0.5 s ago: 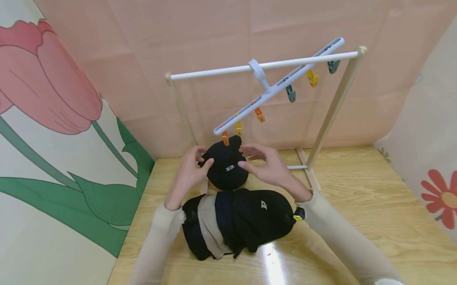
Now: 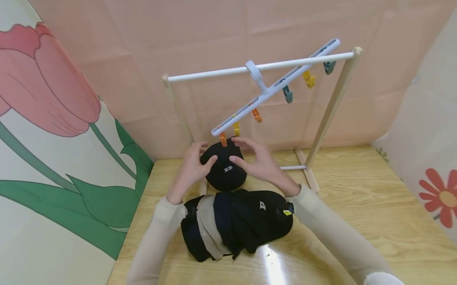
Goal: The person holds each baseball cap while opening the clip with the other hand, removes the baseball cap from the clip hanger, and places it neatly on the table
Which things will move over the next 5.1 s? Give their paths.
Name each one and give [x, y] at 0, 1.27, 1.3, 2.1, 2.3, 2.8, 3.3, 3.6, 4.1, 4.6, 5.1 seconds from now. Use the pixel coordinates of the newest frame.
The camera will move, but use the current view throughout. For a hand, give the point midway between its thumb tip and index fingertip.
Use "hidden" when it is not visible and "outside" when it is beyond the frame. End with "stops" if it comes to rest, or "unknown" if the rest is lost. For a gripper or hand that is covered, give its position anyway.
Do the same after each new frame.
right hand: [240, 149] [229, 137] [229, 138] [229, 135] [228, 135] [227, 134] [227, 134] [227, 134] [227, 131] stops

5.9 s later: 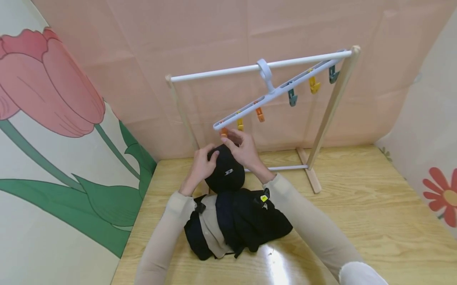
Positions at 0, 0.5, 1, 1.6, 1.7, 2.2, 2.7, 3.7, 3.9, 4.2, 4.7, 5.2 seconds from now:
dark navy baseball cap with white logo: [226, 169] [224, 168] [224, 165] [223, 162] [223, 162] [222, 161] [222, 160] [222, 158] [224, 159] [224, 160] [229, 160] [235, 162]
left hand: [228, 150] [227, 147] [225, 143] [220, 138] [219, 138] [219, 137] [217, 137] [217, 135] [219, 136] [219, 137] [219, 138] [222, 141]
right hand: [231, 134] [234, 135] [241, 137] [246, 140] [247, 140] [251, 143] [252, 147] [254, 157] [254, 159] [255, 160] [262, 158] [269, 157]

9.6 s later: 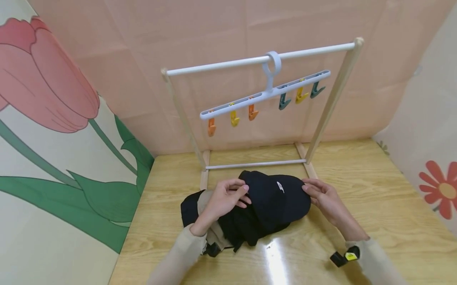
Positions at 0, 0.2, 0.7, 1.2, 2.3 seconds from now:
left hand: [258, 187] [259, 189] [260, 190] [263, 197] [261, 197]
right hand: [311, 184] [310, 185] [310, 187] [308, 191] [309, 195]

